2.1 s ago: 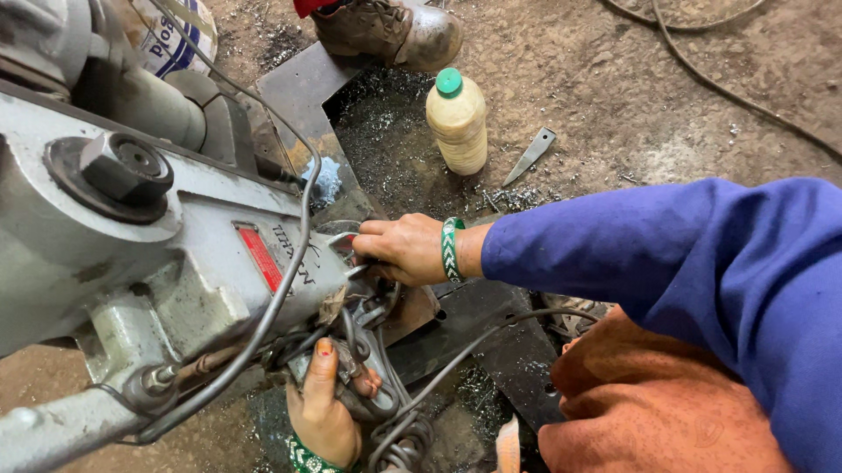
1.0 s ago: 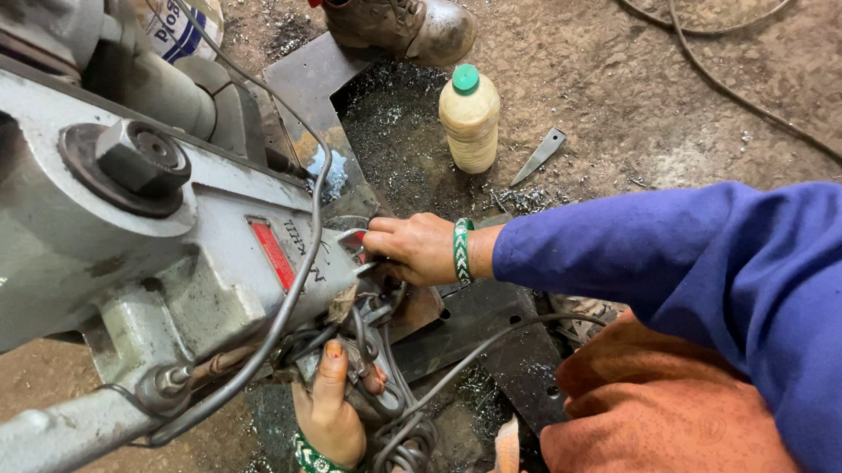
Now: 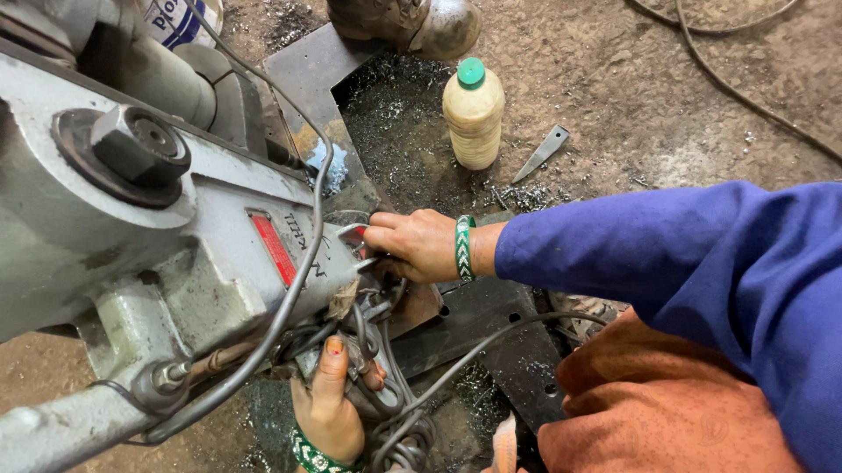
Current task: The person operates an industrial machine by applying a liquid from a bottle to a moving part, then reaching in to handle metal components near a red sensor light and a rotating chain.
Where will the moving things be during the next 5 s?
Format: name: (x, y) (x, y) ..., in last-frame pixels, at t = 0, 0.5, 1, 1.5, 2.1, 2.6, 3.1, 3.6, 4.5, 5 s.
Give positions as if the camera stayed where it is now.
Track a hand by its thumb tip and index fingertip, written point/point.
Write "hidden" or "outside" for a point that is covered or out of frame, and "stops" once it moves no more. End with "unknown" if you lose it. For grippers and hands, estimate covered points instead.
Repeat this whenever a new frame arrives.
left hand: (333, 341)/(364, 354) (341, 353)/(357, 342) (335, 349)/(359, 351) (330, 344)/(357, 348) (327, 343)/(354, 346) (338, 350)/(352, 338) (331, 345)/(358, 348) (337, 346)/(366, 354) (327, 345)/(361, 358) (329, 344)/(354, 349)
right hand: (384, 269)/(375, 248) (386, 268)/(375, 247) (410, 252)/(395, 238) (422, 223)/(414, 212) (437, 194)/(438, 189) (378, 274)/(367, 257) (377, 238)/(372, 236) (371, 245)/(368, 250) (361, 254)/(366, 255) (400, 262)/(362, 258)

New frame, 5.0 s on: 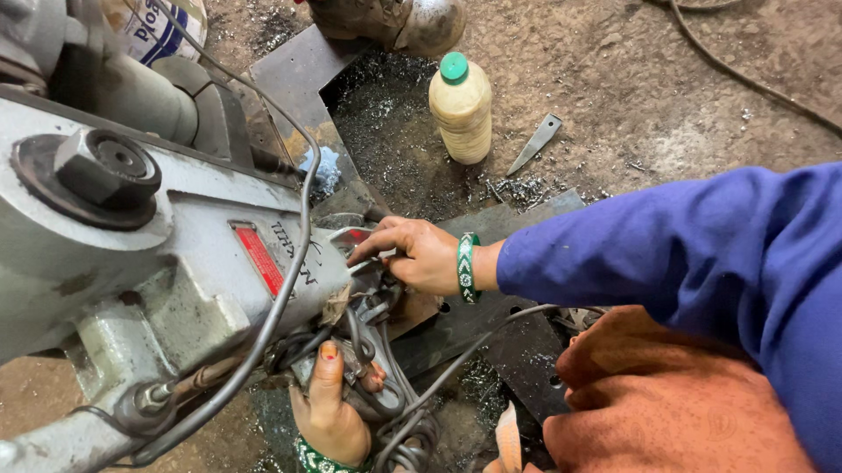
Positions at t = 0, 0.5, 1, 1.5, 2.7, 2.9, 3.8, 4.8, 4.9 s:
right hand: (395, 262)/(357, 260) (392, 262)/(360, 258) (390, 254)/(351, 258) (389, 260)/(353, 261) (395, 245)/(357, 245) (394, 245)/(358, 244) (385, 248)/(344, 245) (386, 252)/(359, 246) (370, 248)/(355, 239)

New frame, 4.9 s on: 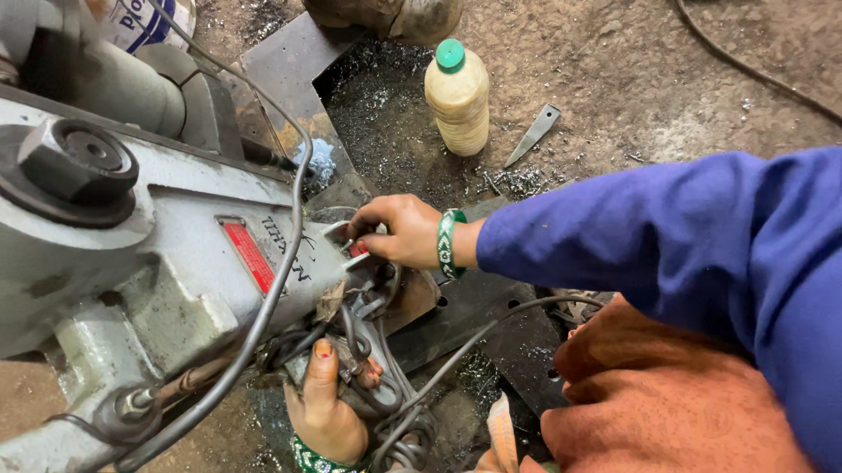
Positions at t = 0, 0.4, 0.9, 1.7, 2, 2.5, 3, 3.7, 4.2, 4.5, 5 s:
right hand: (368, 243)/(352, 234) (355, 249)/(348, 233) (349, 236)/(357, 243) (388, 239)/(354, 241) (394, 243)/(358, 248) (382, 244)/(341, 243) (383, 258)/(328, 241) (378, 256)/(314, 223) (390, 270)/(326, 243) (372, 270)/(315, 221) (364, 264)/(320, 234)

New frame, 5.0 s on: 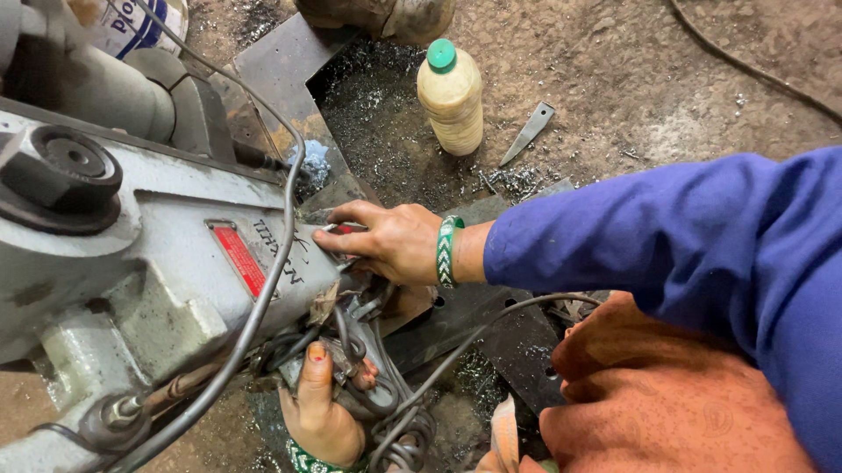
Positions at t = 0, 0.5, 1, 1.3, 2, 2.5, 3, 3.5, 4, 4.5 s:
plastic bottle with green cap: (450, 97) (450, 97) (450, 97) (450, 97) (450, 97) (450, 97) (450, 97) (450, 97) (450, 97) (396, 99)
left hand: (314, 349)/(349, 356) (312, 350)/(347, 357) (315, 348)/(346, 354) (312, 351)/(345, 355) (317, 352)/(339, 346) (316, 351)/(338, 342) (315, 353)/(348, 356) (315, 351)/(350, 360) (316, 350)/(343, 347) (323, 356)/(348, 355)
right hand: (360, 267)/(315, 237) (365, 263)/(332, 250) (364, 265)/(347, 256) (368, 264)/(364, 248) (343, 246)/(352, 255) (348, 247)/(351, 253) (361, 250)/(350, 259) (359, 245)/(361, 250) (475, 151)/(492, 120) (423, 142)/(417, 80)

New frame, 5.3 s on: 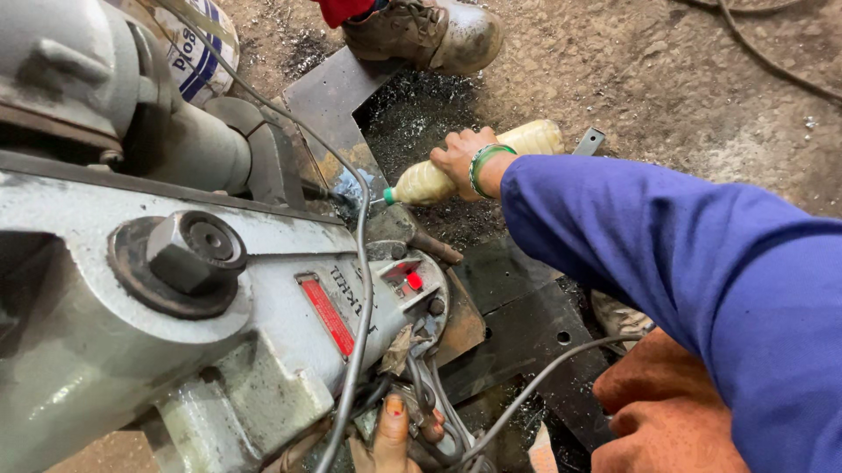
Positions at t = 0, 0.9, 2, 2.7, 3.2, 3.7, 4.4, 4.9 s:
plastic bottle with green cap: (474, 163) (466, 166) (502, 126) (500, 144) (508, 126) (509, 124) (520, 136) (520, 136)
left hand: (397, 398)/(393, 382) (395, 396)/(402, 386) (393, 406)/(409, 395) (390, 401)/(409, 394) (401, 401)/(421, 396) (394, 399)/(409, 388) (385, 416)/(384, 393) (385, 401)/(393, 383)
right hand: (466, 189)/(444, 161) (457, 193)/(437, 162) (498, 160)/(501, 104) (505, 167)/(502, 109) (521, 153)/(506, 90) (528, 159)/(524, 102) (386, 146)/(398, 132) (396, 276)/(407, 278)

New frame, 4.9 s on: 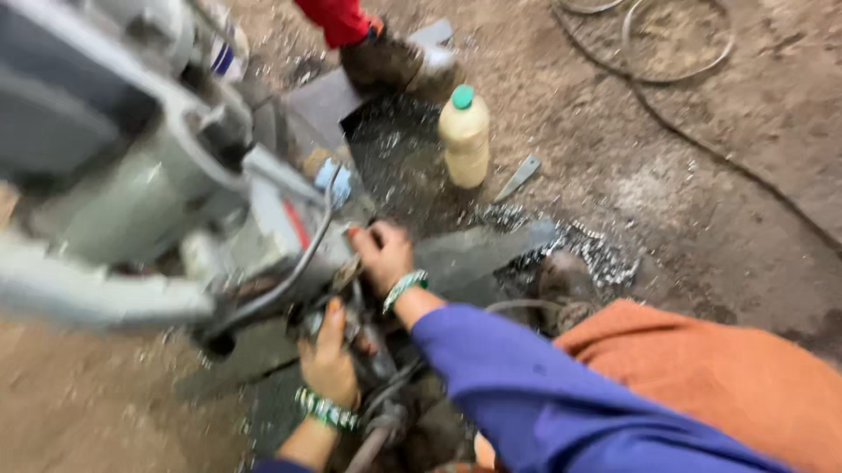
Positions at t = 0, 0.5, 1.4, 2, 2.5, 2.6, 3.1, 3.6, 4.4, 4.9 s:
left hand: (332, 324)/(341, 311) (328, 309)/(342, 317) (332, 313)/(344, 311) (330, 305)/(341, 310) (335, 309)/(342, 307) stops

